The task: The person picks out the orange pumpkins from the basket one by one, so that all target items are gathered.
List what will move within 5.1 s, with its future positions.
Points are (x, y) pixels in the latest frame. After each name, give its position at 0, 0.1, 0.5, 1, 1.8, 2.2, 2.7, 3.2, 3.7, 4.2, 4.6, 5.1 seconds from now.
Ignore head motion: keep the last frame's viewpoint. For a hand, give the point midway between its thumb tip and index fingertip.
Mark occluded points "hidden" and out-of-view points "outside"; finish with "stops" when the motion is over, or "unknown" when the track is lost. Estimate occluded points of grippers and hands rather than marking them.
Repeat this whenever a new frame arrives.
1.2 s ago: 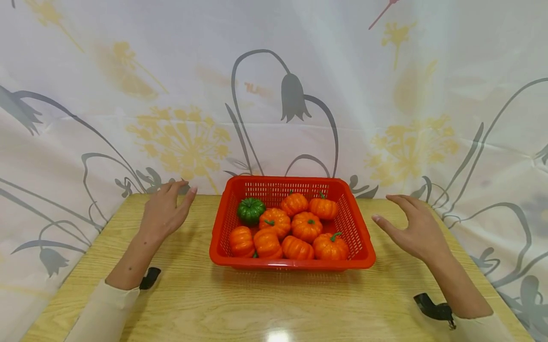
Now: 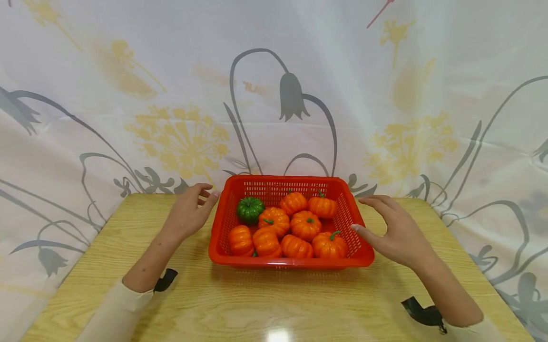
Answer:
small orange pumpkin: (330, 245) (330, 245) (330, 245) (330, 245) (326, 245) (326, 245) (327, 243) (330, 238) (336, 228) (344, 221) (353, 214) (364, 207)
left hand: (219, 189) (220, 189) (226, 188) (232, 187) stops
right hand: (356, 214) (353, 214) (342, 221) (331, 224) (322, 237) (323, 247) (324, 244) (326, 238) (332, 226) (339, 220) (349, 212) (360, 204)

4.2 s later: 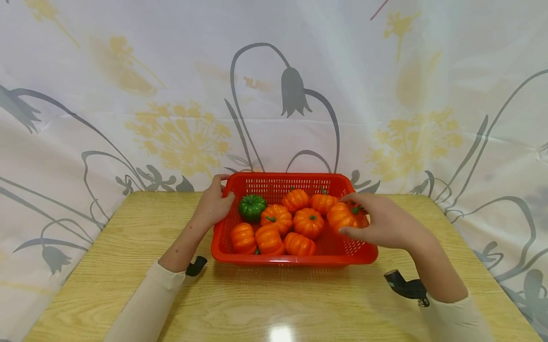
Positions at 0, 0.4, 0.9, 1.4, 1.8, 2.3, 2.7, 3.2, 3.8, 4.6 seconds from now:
small orange pumpkin: (347, 219) (356, 211) (368, 204) (377, 201) (382, 204) (379, 206) (376, 205) (371, 204) stops
right hand: (342, 218) (352, 209) (363, 201) (373, 197) (380, 199) (377, 203) (374, 202) (371, 200) (369, 199) (364, 186)

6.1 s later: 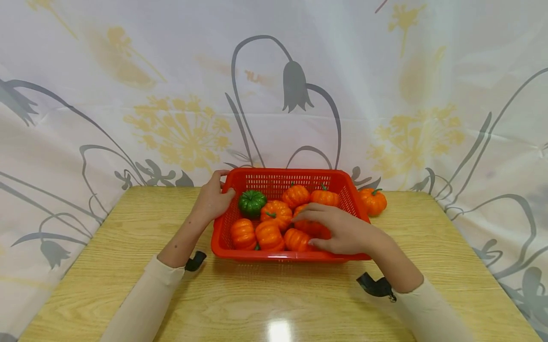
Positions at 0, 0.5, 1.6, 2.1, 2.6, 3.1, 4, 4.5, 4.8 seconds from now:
small orange pumpkin: (298, 240) (300, 241) (302, 238) (309, 226) (329, 212) (353, 195) (383, 185) (396, 184) (402, 186)
right hand: (302, 234) (304, 241) (304, 237) (311, 228) (328, 211) (351, 196) (382, 185) (396, 182) (402, 183)

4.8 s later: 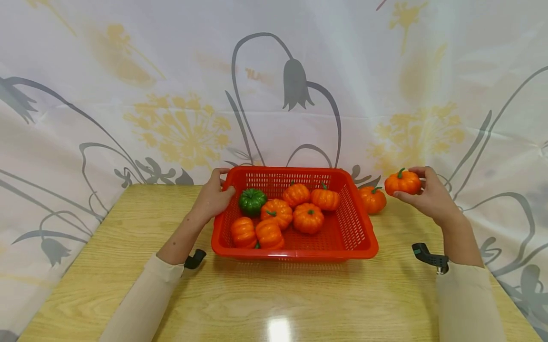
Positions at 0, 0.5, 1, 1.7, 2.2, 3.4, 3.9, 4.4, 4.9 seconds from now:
small orange pumpkin: (402, 184) (405, 191) (404, 195) (399, 199) stops
right hand: (402, 181) (405, 186) (404, 192) (401, 196) (406, 191) (350, 181) (317, 202) (288, 223) (267, 233)

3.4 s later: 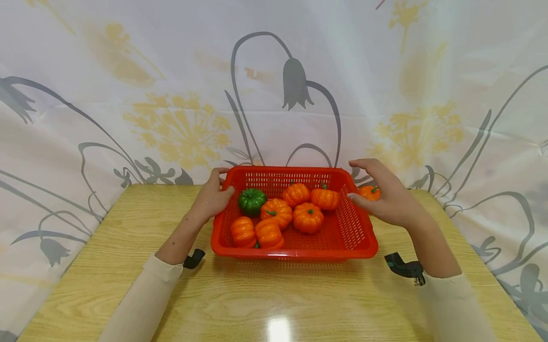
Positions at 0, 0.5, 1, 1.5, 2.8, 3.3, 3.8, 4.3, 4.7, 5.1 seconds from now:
small orange pumpkin: (269, 234) (269, 234) (269, 234) (269, 234) (271, 235) (272, 235) (277, 234) (284, 234) (293, 233) (309, 227)
right hand: (350, 180) (317, 202) (288, 222) (267, 233) (272, 239) (273, 238) (276, 238) (284, 236) (298, 231) (316, 229)

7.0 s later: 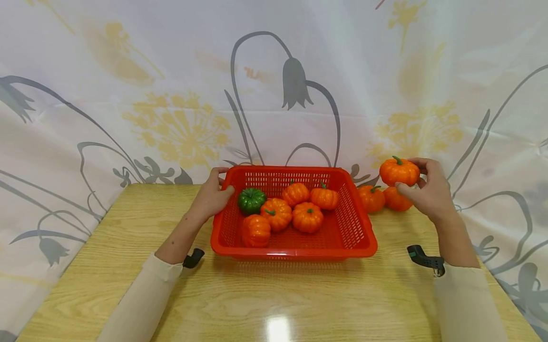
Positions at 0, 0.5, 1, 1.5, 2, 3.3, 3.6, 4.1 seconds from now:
small orange pumpkin: (399, 173) (419, 177) (428, 184) (430, 188) (426, 194) (420, 199) (420, 199) hidden
right hand: (404, 172) (423, 177) (429, 183) (434, 189) (432, 195) (432, 175) (421, 163) (389, 162)

